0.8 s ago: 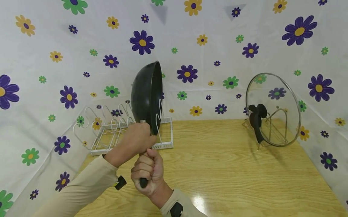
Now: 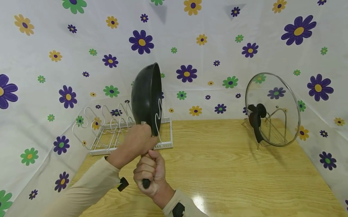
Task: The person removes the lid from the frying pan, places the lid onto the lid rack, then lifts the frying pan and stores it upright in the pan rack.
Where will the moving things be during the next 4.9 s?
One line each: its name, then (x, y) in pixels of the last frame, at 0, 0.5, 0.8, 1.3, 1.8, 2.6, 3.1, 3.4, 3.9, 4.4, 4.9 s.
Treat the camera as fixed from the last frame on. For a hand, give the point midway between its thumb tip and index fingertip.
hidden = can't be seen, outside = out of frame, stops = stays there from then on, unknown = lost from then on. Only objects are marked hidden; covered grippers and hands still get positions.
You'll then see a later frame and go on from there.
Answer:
black frying pan: (146, 101) (147, 102) (147, 102) (147, 103) (147, 105) (148, 107) (148, 108) (148, 109) stops
left hand: (147, 138) (147, 139) (148, 139) (149, 140) (150, 141) (150, 143) (150, 144) stops
right hand: (149, 155) (149, 156) (151, 156) (151, 157) (152, 159) (153, 161) (154, 161) stops

